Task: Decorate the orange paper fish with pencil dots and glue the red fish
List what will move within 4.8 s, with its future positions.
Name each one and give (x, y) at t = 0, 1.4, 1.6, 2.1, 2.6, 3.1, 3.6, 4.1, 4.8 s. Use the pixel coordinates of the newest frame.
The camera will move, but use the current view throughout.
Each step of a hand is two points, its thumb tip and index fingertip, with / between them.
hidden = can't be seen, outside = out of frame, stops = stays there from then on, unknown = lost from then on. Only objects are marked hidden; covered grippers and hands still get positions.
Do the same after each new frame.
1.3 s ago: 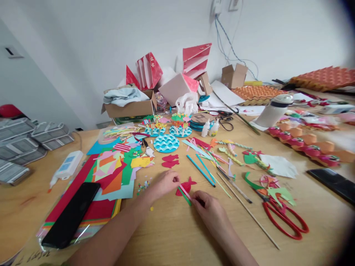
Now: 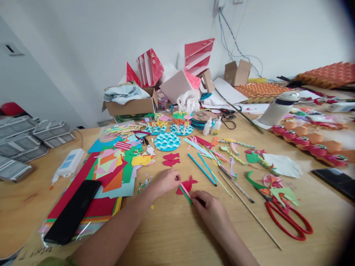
long thin wooden stick: (250, 210) (250, 210) (250, 210) (250, 210) (250, 210) (241, 198) (238, 203) (217, 225) (207, 177)
left hand: (177, 181)/(179, 184) (177, 181)/(179, 183) (177, 181)/(179, 184) (177, 181)/(178, 184) (177, 181)/(179, 183) (177, 176)/(182, 176) (208, 199)/(210, 194) (210, 204)/(207, 209) (191, 219)/(194, 204)
right hand: (194, 199)/(189, 201) (195, 199)/(189, 201) (195, 199)/(189, 201) (195, 199)/(189, 201) (194, 201)/(189, 203) (238, 200)/(238, 203) (237, 206)/(240, 213) (213, 220)/(208, 223) (197, 183)/(193, 188)

